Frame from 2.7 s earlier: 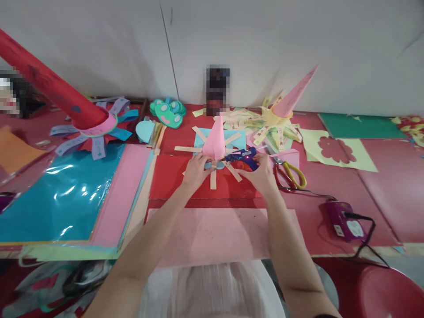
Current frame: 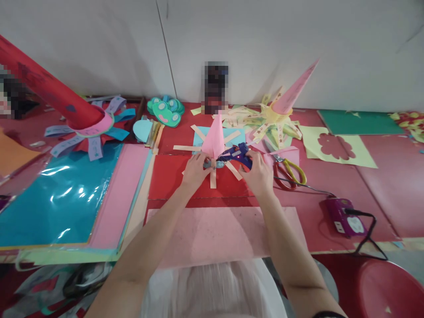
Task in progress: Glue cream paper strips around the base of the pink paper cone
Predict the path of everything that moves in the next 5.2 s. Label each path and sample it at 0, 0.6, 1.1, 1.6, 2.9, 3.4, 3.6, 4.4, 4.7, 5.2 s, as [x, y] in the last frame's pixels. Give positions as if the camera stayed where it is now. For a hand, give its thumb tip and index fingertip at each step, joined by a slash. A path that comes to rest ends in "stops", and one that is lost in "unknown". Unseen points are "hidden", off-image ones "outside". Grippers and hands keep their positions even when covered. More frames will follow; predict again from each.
pink paper cone with cream strips: [214, 142] [214, 142] [214, 142] [214, 142] [213, 134] [205, 123] [209, 129] [212, 143] stops
blue hot glue gun: [238, 155] [256, 149] [256, 150] [256, 150] [268, 148] [273, 146] [275, 146] [252, 153] [243, 156] [241, 155]
left hand: [209, 167]/[210, 162] [212, 167]/[213, 162] [211, 167]/[213, 162] [212, 167]/[213, 161] [217, 117]/[209, 112] [207, 100]/[197, 93] [214, 110]/[205, 100] [209, 163]/[208, 158] [210, 167]/[209, 162] [210, 168]/[210, 163]
right hand: [243, 166]/[244, 157] [247, 161]/[264, 152] [247, 161]/[265, 151] [248, 162]/[264, 153] [264, 151]/[276, 153] [268, 150]/[281, 150] [270, 149]/[283, 150] [244, 160]/[260, 154] [235, 166]/[253, 159] [235, 163]/[250, 157]

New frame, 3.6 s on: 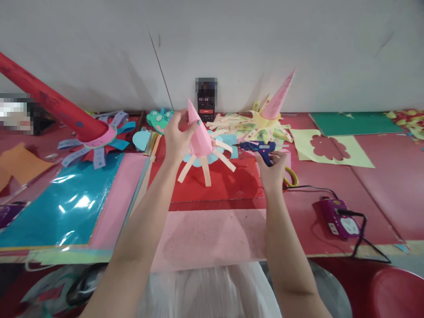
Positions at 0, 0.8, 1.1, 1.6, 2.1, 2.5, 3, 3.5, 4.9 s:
pink paper cone with cream strips: [199, 137] [205, 149] stops
blue hot glue gun: [262, 150] [241, 157] [234, 161] [231, 160] [229, 160] [229, 162] [228, 162] [229, 162] [246, 154]
left hand: [200, 120]/[192, 112] [203, 168]/[202, 163] [204, 172]/[203, 167] [204, 172]/[204, 168] [205, 173]/[205, 172] [203, 173]/[204, 173] [204, 173]/[203, 174] [204, 173]/[203, 173] [205, 173]/[206, 168]
right hand: [257, 153]/[270, 154] [234, 164]/[250, 158] [226, 170]/[244, 163] [225, 167]/[240, 161] [229, 169]/[237, 161] [230, 170]/[235, 165] [231, 172]/[234, 166] [232, 171]/[234, 166] [239, 161]/[252, 160]

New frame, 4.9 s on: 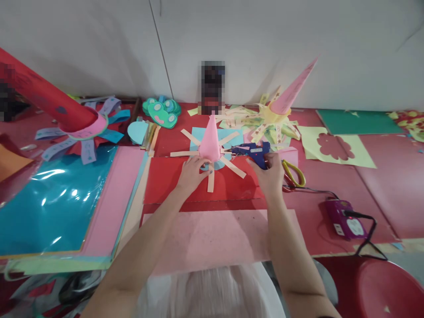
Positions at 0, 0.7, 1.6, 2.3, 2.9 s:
blue hot glue gun: [255, 152] [256, 152] [258, 152] [261, 151] [270, 150]
left hand: [209, 170]/[210, 165] [211, 170]/[209, 166] [220, 178]/[211, 163] [207, 170]/[208, 164] [207, 170]/[209, 164]
right hand: [248, 159]/[261, 158] [249, 160]/[261, 158] [250, 159]/[262, 158] [252, 159]/[263, 157] [261, 154]/[271, 155]

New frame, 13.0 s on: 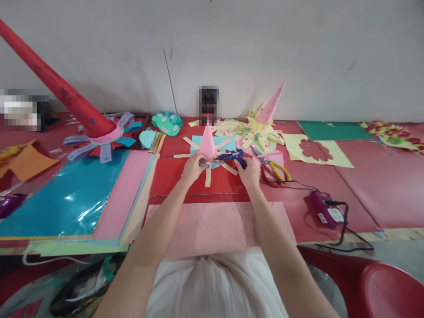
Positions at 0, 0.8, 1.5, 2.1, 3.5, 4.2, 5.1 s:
pink paper cone with cream strips: [207, 147] [207, 147] [207, 147] [207, 147] [207, 147] [208, 146] [202, 129]
blue hot glue gun: [235, 157] [249, 149] [247, 149] [245, 150] [246, 149] [251, 146] [252, 146]
left hand: [206, 166]/[206, 163] [202, 165]/[206, 163] [206, 166]/[207, 163] [205, 166]/[207, 162] [202, 152]/[201, 151] [207, 125]/[208, 124] [189, 99]/[187, 100]
right hand: [236, 158]/[239, 159] [251, 155]/[249, 153] [252, 154]/[246, 158] [250, 154]/[244, 159] [250, 153]/[245, 157] [257, 153]/[251, 158] [260, 152]/[252, 157]

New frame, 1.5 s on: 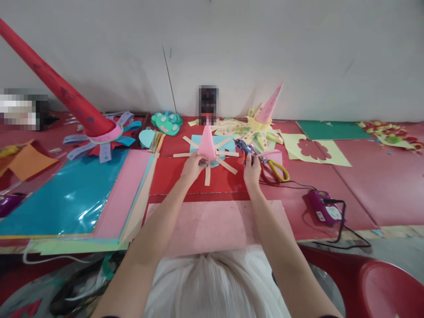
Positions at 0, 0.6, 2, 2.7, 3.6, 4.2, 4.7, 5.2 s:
pink paper cone with cream strips: [207, 147] [207, 147] [207, 147] [207, 145] [202, 128] [207, 151] stops
left hand: [205, 165]/[207, 162] [204, 165]/[206, 161] [202, 151]/[201, 151] [206, 124]/[207, 123] [188, 98]/[186, 100] [208, 133]/[207, 130] [186, 157]/[190, 155] [188, 160]/[191, 157]
right hand: [251, 153]/[245, 157] [249, 153]/[243, 158] [249, 152]/[244, 156] [256, 151]/[249, 157] [259, 151]/[251, 156] [259, 151]/[251, 156] [256, 151]/[249, 156] [250, 153]/[248, 156]

